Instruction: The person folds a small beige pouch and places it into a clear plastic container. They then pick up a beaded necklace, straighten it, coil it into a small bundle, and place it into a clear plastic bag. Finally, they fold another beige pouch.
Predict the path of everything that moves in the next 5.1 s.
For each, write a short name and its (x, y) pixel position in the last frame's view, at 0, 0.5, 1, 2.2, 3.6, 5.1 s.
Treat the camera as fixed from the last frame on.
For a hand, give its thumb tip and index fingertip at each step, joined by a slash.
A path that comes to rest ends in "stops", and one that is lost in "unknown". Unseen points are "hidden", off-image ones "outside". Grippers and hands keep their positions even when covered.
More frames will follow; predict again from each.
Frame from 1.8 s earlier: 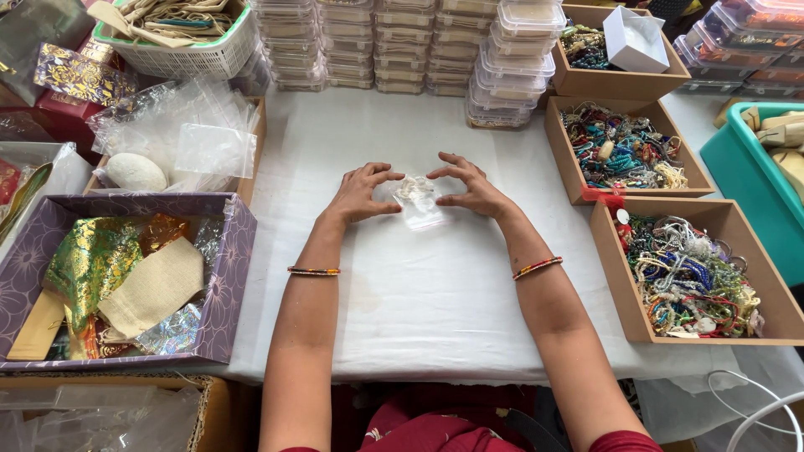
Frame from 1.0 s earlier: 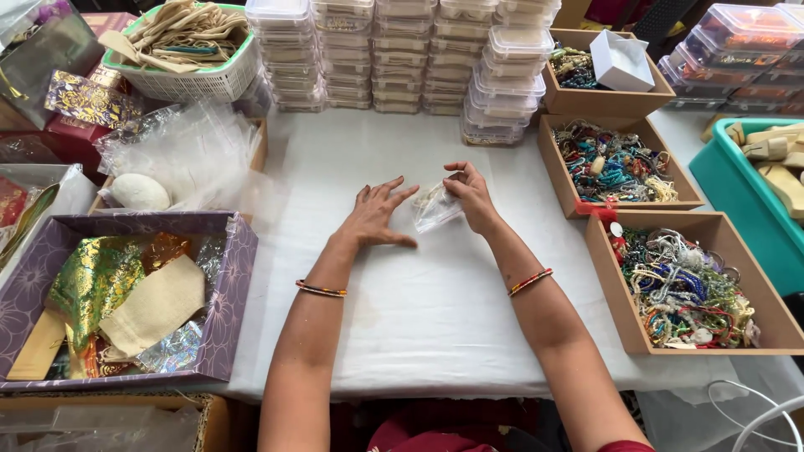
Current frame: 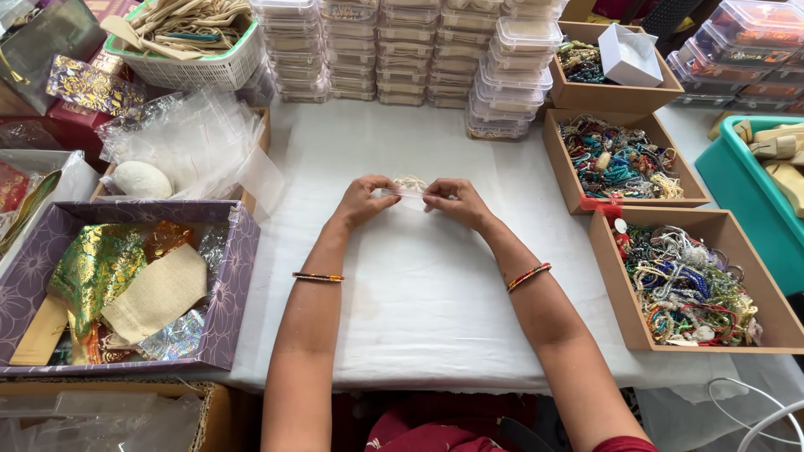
beige cloth drawstring pouch: (156, 294) (156, 294) (156, 294) (156, 294) (331, 129) (386, 175)
left hand: (398, 198)/(399, 193) (406, 189)/(404, 181) (401, 192)/(396, 188) (400, 191)/(395, 153) (317, 124)/(293, 103) (387, 187)/(395, 179)
right hand: (426, 199)/(426, 198) (416, 197)/(425, 186) (417, 197)/(417, 184) (412, 186)/(411, 183) (423, 181)/(423, 179) (421, 203)/(421, 195)

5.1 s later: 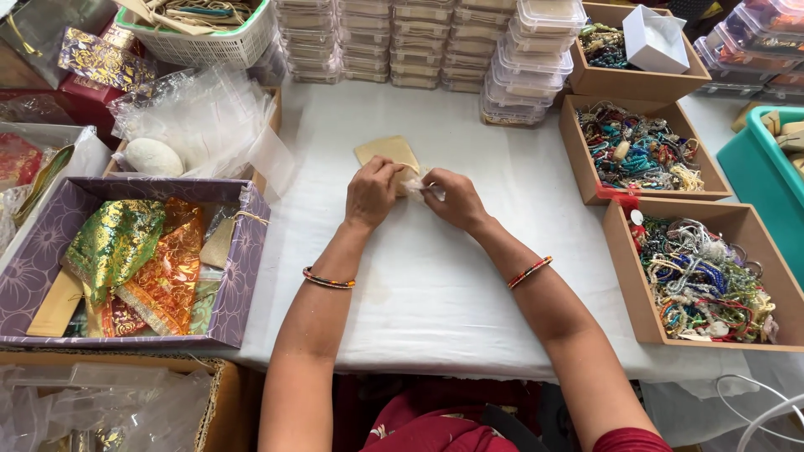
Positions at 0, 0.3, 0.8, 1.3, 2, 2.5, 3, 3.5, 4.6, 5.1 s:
beige cloth drawstring pouch: (389, 163) (393, 161) (400, 154) (406, 154) (405, 166) (407, 162) (406, 166) (424, 152) (429, 164) (420, 160)
left hand: (392, 176)/(400, 168) (401, 185)/(413, 166) (411, 193)/(428, 179) (408, 178)/(393, 155) (412, 192)/(395, 154) (411, 190)/(399, 150) (416, 194)/(398, 154) (417, 195)/(407, 154) (413, 182)/(414, 169) (412, 184)/(414, 174)
right hand: (425, 193)/(425, 185) (429, 179)/(436, 172) (428, 179)/(445, 168) (423, 173)/(439, 158) (419, 189)/(415, 189) (428, 186)/(428, 180) (427, 188)/(427, 188) (439, 182)/(435, 168) (416, 205)/(421, 182) (421, 194)/(422, 179)

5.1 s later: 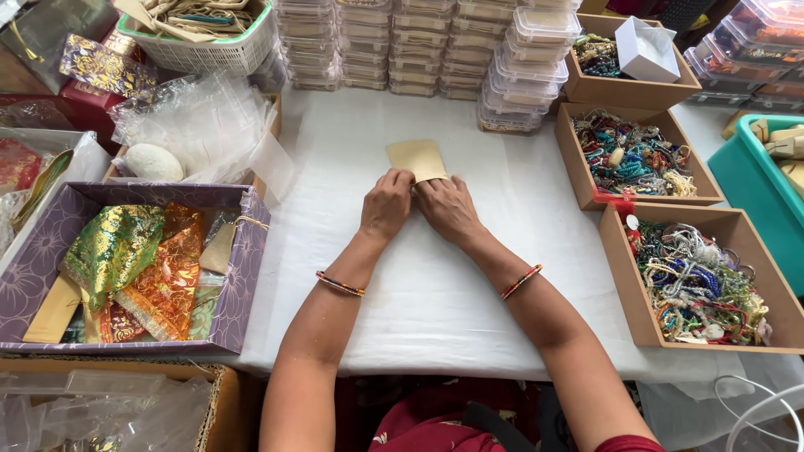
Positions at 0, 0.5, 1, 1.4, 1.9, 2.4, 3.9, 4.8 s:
left hand: (408, 187)/(411, 178) (415, 183)/(412, 172) (403, 185)/(404, 173) (406, 188)/(407, 184) (409, 190)/(416, 175) (413, 196)/(425, 185) (389, 194)/(393, 186) (407, 182)/(380, 154)
right hand: (418, 198)/(419, 183) (435, 177)/(443, 169) (416, 204)/(414, 193) (424, 199)/(423, 197) (415, 203)/(420, 195) (418, 201)/(425, 198) (447, 195)/(446, 188) (448, 172)/(458, 157)

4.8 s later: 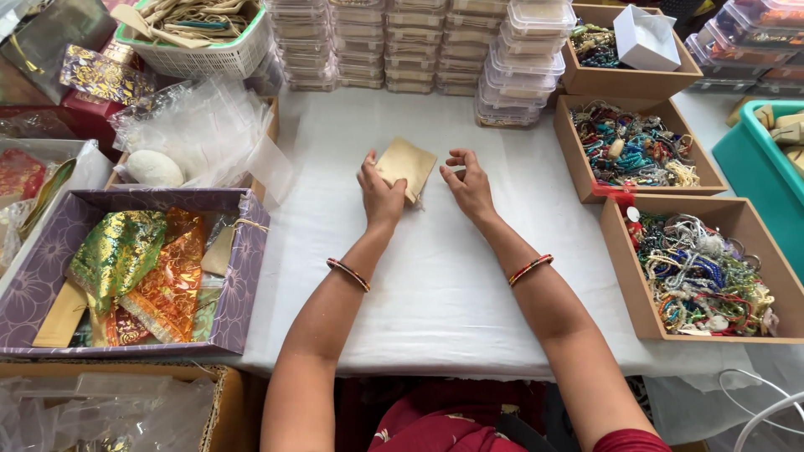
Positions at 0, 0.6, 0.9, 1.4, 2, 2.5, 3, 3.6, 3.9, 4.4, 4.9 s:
beige cloth drawstring pouch: (406, 168) (404, 174) (405, 172) (407, 174) (406, 176) (406, 178) (403, 174) (405, 171) (408, 173) (408, 172) (470, 160)
left hand: (400, 180)/(372, 154) (407, 199)/(417, 185) (422, 210)/(424, 199) (426, 213)/(429, 197) (416, 211)/(413, 202) (378, 204)/(383, 195) (403, 195)/(402, 185) (403, 195)/(405, 187) (400, 191)/(395, 175) (402, 185)/(393, 169) (400, 170)/(390, 160)
right hand: (441, 169)/(450, 154) (437, 209)/(430, 189) (440, 206)/(435, 192) (441, 183)/(443, 177) (438, 192)/(431, 184) (424, 196)/(423, 192) (418, 213)/(412, 196) (407, 204)/(411, 192) (407, 200)/(408, 190) (419, 192)/(410, 192) (471, 105)/(466, 101)

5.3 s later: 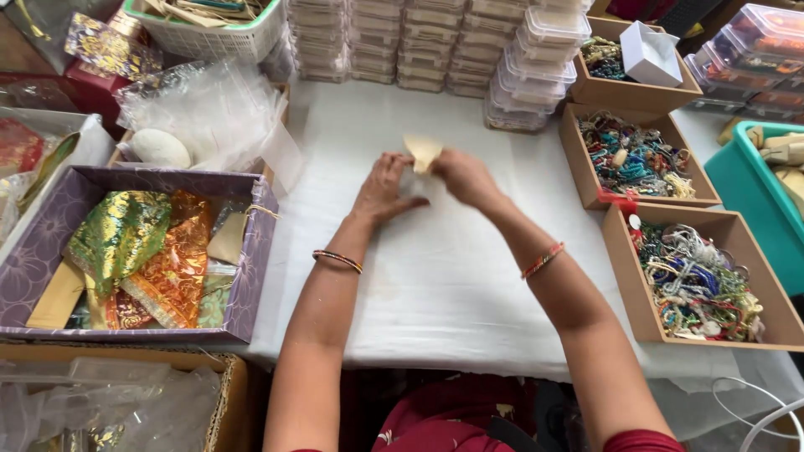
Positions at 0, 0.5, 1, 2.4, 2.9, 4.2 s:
beige cloth drawstring pouch: (422, 153) (427, 180) (428, 177) (429, 192) (436, 188) (447, 192)
left hand: (424, 193)/(410, 161) (419, 192)/(410, 178) (421, 189)/(415, 178) (419, 186)/(411, 172) (433, 192)/(426, 180) (443, 199)/(444, 179)
right hand: (438, 165)/(432, 164) (426, 207)/(419, 186) (437, 193)/(437, 183) (440, 191)/(442, 179) (447, 181)/(451, 172) (457, 171)/(459, 160)

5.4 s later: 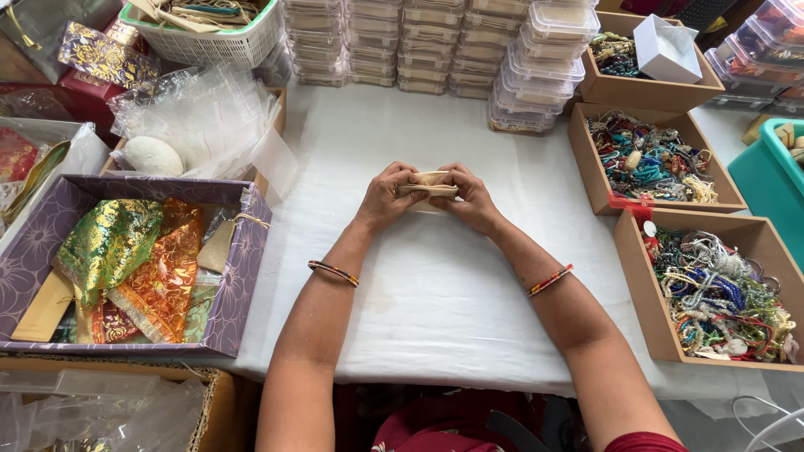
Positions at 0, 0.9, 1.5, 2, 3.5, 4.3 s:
left hand: (427, 195)/(422, 186) (425, 189)/(407, 176) (416, 186)/(414, 182) (413, 179)/(417, 175) (416, 190)/(427, 185) (425, 184)/(430, 176)
right hand: (430, 202)/(429, 190) (436, 188)/(431, 180) (445, 182)/(436, 172) (442, 188)/(436, 181) (437, 198)/(428, 189) (443, 180)/(446, 157)

